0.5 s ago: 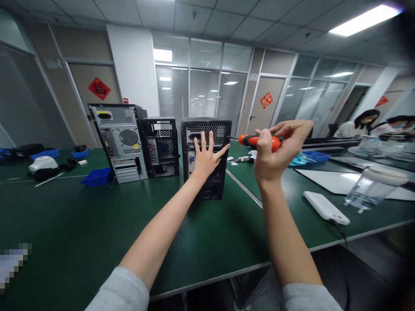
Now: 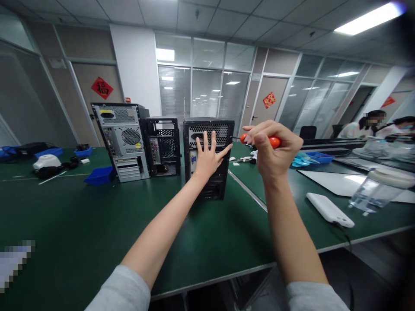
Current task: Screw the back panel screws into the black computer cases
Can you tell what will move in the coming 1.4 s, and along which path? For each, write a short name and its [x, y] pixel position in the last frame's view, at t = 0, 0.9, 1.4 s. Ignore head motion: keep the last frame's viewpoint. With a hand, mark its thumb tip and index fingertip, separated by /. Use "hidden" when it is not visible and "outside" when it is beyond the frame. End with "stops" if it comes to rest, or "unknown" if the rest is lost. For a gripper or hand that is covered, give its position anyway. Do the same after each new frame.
right hand: [257, 135]/[253, 144] [264, 147]/[246, 143] [266, 151]/[251, 143]

